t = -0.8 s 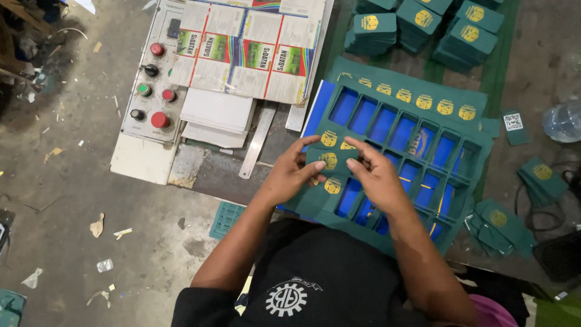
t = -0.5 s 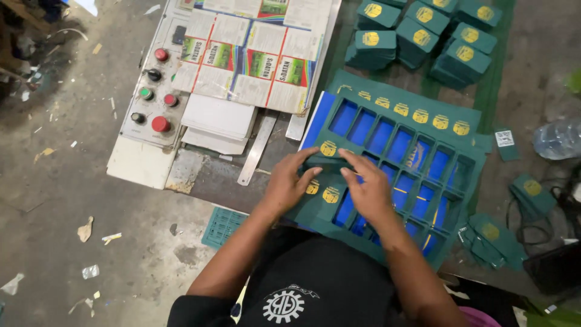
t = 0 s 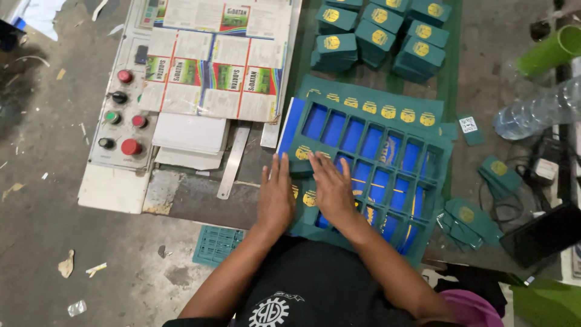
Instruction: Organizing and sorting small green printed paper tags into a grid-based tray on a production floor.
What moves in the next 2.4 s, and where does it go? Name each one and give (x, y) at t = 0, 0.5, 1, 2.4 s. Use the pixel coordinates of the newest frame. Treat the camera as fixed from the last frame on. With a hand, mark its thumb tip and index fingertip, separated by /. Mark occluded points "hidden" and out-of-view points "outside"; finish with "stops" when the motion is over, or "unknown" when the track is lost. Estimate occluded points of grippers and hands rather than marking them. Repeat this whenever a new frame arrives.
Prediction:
stack of green paper tags: (302, 167) (305, 168) (341, 162) (452, 50)
left hand: (288, 183)/(283, 157) (287, 180)/(288, 159) (312, 172)/(300, 140) (303, 172)/(298, 153)
right hand: (316, 176)/(313, 153) (323, 176)/(315, 156) (357, 171)/(359, 155) (467, 52)/(469, 49)

